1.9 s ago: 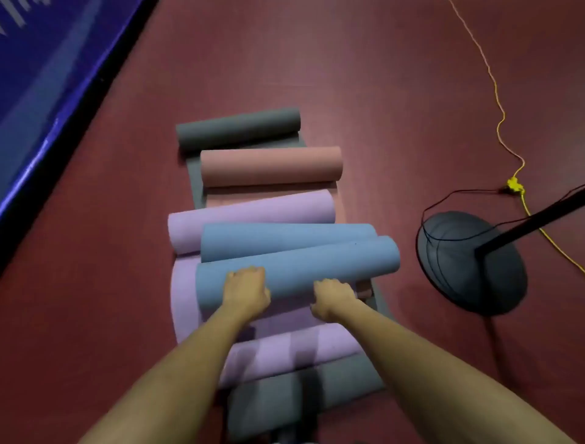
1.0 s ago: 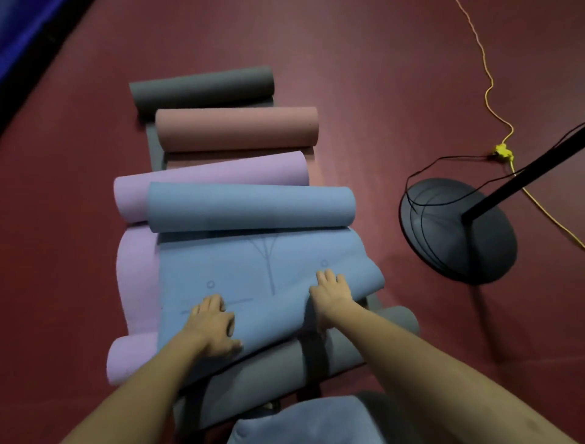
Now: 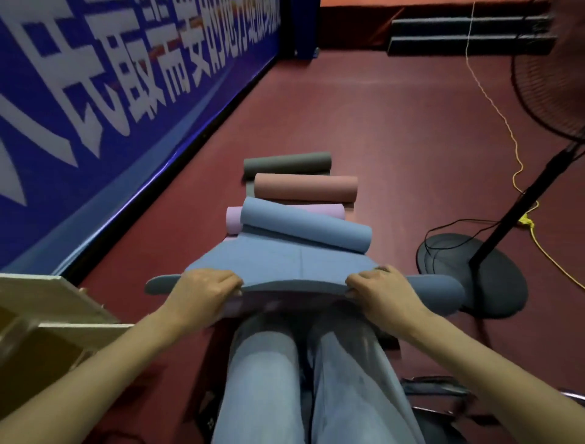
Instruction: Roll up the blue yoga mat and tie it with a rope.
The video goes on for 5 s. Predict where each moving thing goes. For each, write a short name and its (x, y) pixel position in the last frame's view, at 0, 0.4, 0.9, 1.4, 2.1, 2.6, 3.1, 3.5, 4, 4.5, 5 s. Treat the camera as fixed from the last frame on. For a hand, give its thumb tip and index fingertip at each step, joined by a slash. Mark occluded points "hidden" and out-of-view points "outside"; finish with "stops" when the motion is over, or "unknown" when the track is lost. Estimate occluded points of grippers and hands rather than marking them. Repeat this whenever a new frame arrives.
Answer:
blue yoga mat: (300, 256) (300, 296) (298, 304) (299, 304) (304, 296) (304, 289) (309, 291) (308, 289) (307, 283) (307, 284) (307, 298)
left hand: (233, 273)/(232, 284) (235, 358)/(216, 371) (247, 392)/(237, 387) (245, 366)/(237, 382) (260, 355)/(246, 365) (265, 345)/(252, 355) (276, 350)/(261, 346) (281, 361)/(264, 349) (278, 338)/(262, 327) (277, 326)/(268, 326) (275, 360)/(268, 348)
right hand: (352, 294)/(360, 294) (352, 365)/(348, 349) (351, 388)/(362, 384) (351, 358)/(356, 368) (353, 371)/(361, 363) (350, 326)/(356, 334) (362, 373)/(367, 358) (361, 344)/(365, 342) (349, 337)/(362, 339) (351, 320)/(358, 328) (354, 367)/(368, 363)

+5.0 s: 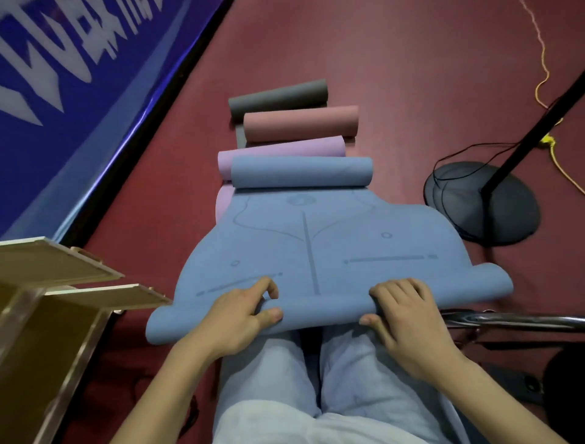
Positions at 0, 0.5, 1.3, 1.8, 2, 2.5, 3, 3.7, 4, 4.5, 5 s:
blue yoga mat: (308, 245) (308, 241) (308, 233) (309, 230) (309, 229) (308, 229) (306, 240) (306, 236) (306, 235) (307, 231) (304, 227)
left hand: (279, 311)/(270, 300) (282, 291)/(279, 294) (292, 283)/(279, 272) (303, 307)/(281, 291) (301, 332)/(277, 288) (275, 283)/(279, 270) (279, 305)/(285, 290) (284, 321)/(288, 290) (285, 291)/(289, 276) (280, 305)/(286, 272) (284, 276)/(287, 259)
right hand: (364, 311)/(378, 306) (360, 285)/(372, 276) (347, 284)/(367, 273) (346, 281)/(361, 270) (345, 278)/(361, 271) (350, 292)/(353, 272) (360, 327)/(352, 290) (354, 306)/(342, 271) (344, 294)/(335, 266) (341, 280)/(330, 259) (332, 273)/(323, 250)

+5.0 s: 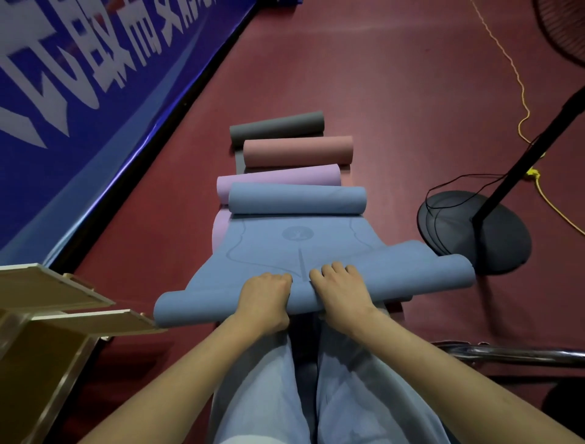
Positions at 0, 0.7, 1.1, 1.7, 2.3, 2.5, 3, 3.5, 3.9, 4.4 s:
blue yoga mat: (301, 256) (302, 275) (303, 271) (304, 266) (305, 262) (305, 261) (302, 258) (301, 253) (301, 250) (302, 272)
left hand: (279, 305)/(283, 287) (279, 345)/(287, 330) (283, 355)/(285, 324) (291, 330)/(292, 307) (276, 348)/(286, 312) (281, 328)/(287, 307) (283, 332)/(284, 294) (280, 307)/(286, 289) (281, 303)/(285, 287) (281, 335)/(287, 321)
right hand: (328, 303)/(319, 279) (343, 360)/(328, 326) (334, 343)/(324, 320) (338, 333)/(323, 305) (331, 332)/(322, 302) (334, 331)/(323, 303) (328, 313)/(314, 289) (331, 311)/(318, 287) (326, 303)/(318, 282) (343, 352)/(328, 322)

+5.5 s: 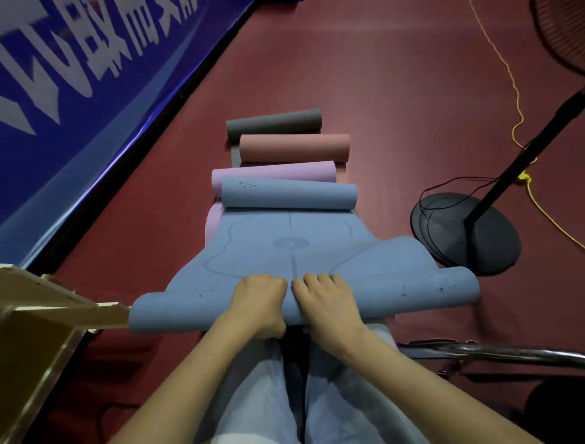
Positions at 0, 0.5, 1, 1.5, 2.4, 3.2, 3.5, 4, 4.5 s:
blue yoga mat: (293, 256) (291, 248) (291, 247) (291, 243) (294, 265) (294, 266) (293, 261) (293, 259) (294, 253)
left hand: (276, 315)/(277, 295) (282, 308)/(280, 274) (276, 303)/(279, 277) (284, 299)/(277, 265) (283, 343)/(277, 309) (289, 346)/(281, 307) (287, 343)/(281, 310) (300, 344)/(286, 287) (289, 327)/(283, 293)
right hand: (324, 335)/(308, 302) (312, 311)/(297, 284) (314, 302)/(302, 275) (306, 300)/(299, 270) (319, 334)/(313, 306) (317, 346)/(311, 306) (334, 347)/(318, 314) (319, 332)/(308, 294) (315, 322)/(315, 286)

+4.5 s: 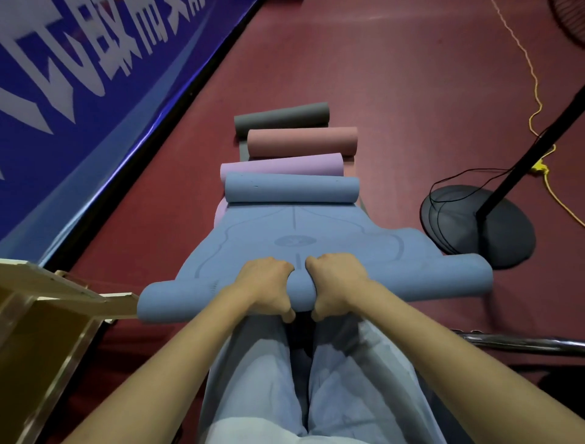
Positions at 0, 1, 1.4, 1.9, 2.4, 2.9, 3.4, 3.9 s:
blue yoga mat: (297, 244) (291, 239) (290, 236) (291, 244) (296, 261) (288, 246) (288, 243) (288, 239)
left hand: (292, 316)/(287, 284) (285, 301)/(282, 259) (295, 302)/(283, 253) (286, 299)/(279, 271) (291, 340)/(281, 304) (300, 318)/(289, 275) (294, 309)/(290, 273) (297, 306)/(280, 263)
right hand: (318, 311)/(318, 277) (314, 296)/(310, 261) (311, 293)/(309, 258) (318, 299)/(313, 267) (329, 327)/(316, 297) (316, 321)/(303, 280) (307, 307)/(302, 271) (308, 303)/(298, 267)

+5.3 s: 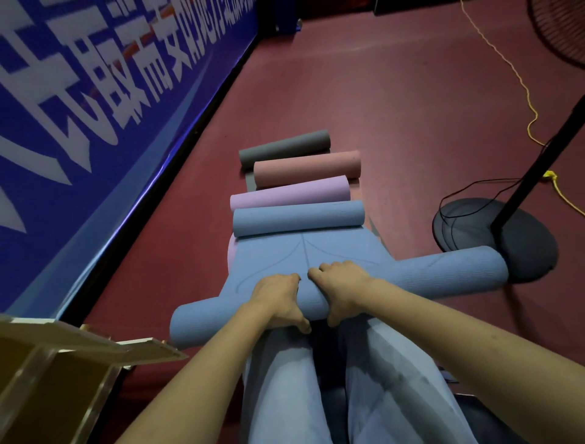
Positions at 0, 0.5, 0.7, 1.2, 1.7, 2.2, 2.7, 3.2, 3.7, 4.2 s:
blue yoga mat: (306, 261) (320, 288) (325, 306) (320, 296) (308, 285) (304, 278) (309, 273) (296, 291) (323, 287) (333, 329)
left hand: (310, 329)/(295, 293) (328, 378)/(311, 336) (336, 407)/(317, 359) (333, 371)/(320, 325) (322, 360)/(312, 317) (320, 353)/(301, 301) (322, 341)/(311, 300) (275, 362)/(259, 302) (272, 348)/(266, 306) (263, 438)/(258, 370)
right hand: (330, 324)/(317, 281) (357, 373)/(342, 331) (366, 400)/(349, 349) (353, 372)/(326, 314) (331, 360)/(322, 305) (326, 344)/(310, 303) (318, 336)/(317, 294) (323, 334)/(317, 290) (425, 303)/(397, 263) (463, 361)/(429, 319)

